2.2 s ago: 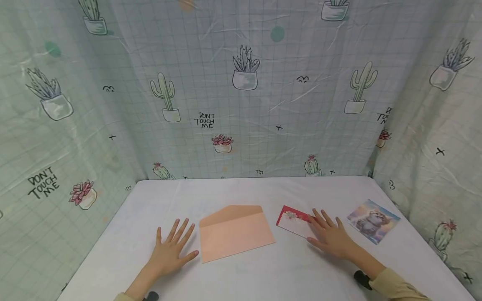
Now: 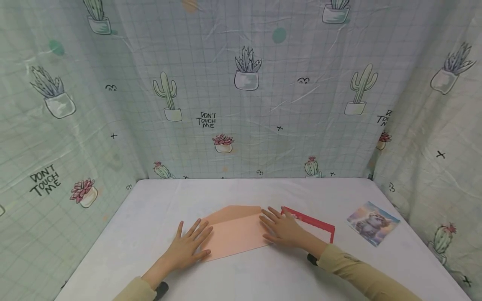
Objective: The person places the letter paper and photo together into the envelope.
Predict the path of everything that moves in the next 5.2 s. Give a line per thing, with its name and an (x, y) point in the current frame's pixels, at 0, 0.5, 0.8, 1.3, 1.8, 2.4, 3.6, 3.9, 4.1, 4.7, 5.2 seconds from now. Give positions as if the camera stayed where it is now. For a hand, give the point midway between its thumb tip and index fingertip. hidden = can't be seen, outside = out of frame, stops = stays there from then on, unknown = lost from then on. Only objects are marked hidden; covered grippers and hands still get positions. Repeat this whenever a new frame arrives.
right hand: (260, 228) (255, 228) (253, 227) (252, 226) (249, 224) unknown

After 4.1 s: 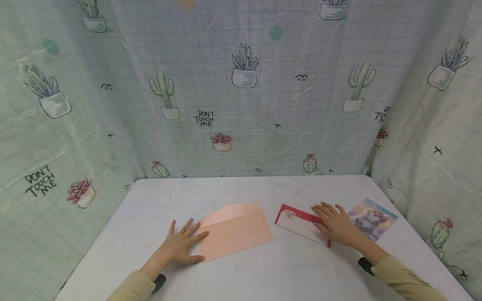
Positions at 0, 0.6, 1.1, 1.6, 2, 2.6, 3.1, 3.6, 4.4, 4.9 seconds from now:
kitten photo: (371, 219) (371, 219) (371, 219) (371, 219) (371, 221) (368, 221) (367, 221) (366, 221) (364, 222) (357, 218)
right hand: (313, 218) (343, 210) (361, 205) (365, 203) (363, 205) (360, 206) (365, 208) (366, 203) (373, 203) unknown

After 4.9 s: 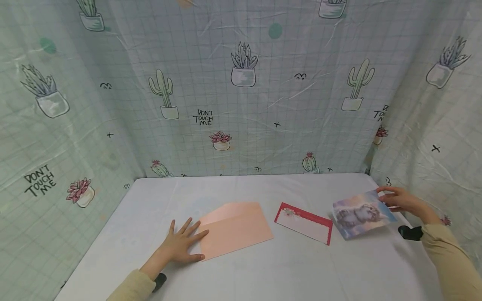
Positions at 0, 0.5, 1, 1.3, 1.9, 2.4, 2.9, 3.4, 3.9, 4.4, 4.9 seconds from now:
kitten photo: (356, 214) (348, 210) (330, 207) (317, 205) (296, 203) (282, 202) (272, 197) (266, 193) (261, 194) (258, 195) (252, 197)

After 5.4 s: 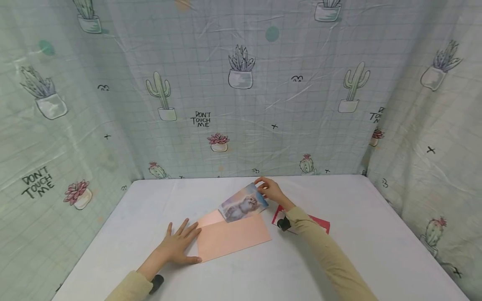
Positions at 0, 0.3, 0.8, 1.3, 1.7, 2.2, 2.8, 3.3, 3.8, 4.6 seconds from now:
kitten photo: (243, 204) (240, 206) (236, 209) (232, 213) (230, 217) (231, 219) (233, 221) stops
right hand: (255, 187) (251, 188) (245, 190) (241, 193) (240, 200) (243, 201) (246, 204) (247, 206) (247, 207) (248, 210)

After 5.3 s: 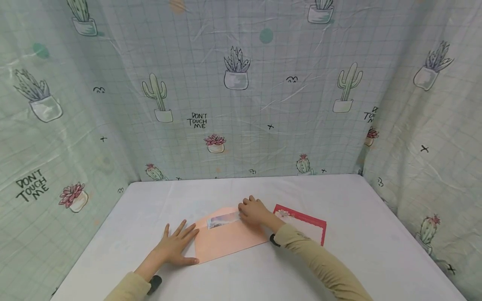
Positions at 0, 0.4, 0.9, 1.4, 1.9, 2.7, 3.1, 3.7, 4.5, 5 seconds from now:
right hand: (238, 213) (230, 216) (224, 218) (224, 221) (224, 224) (225, 229) (225, 231) (226, 231) (244, 226) (259, 221)

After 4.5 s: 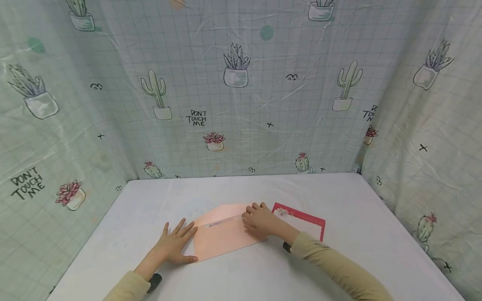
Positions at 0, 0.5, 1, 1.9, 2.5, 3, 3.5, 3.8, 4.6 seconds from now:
red-bordered letter paper: (297, 223) (297, 223) (297, 223) (297, 223) (296, 223) (297, 222) (299, 218) (299, 211) (284, 210)
right hand: (243, 224) (259, 219) (270, 216) (271, 215) (272, 217) (273, 212) (277, 200) (282, 188) (294, 187)

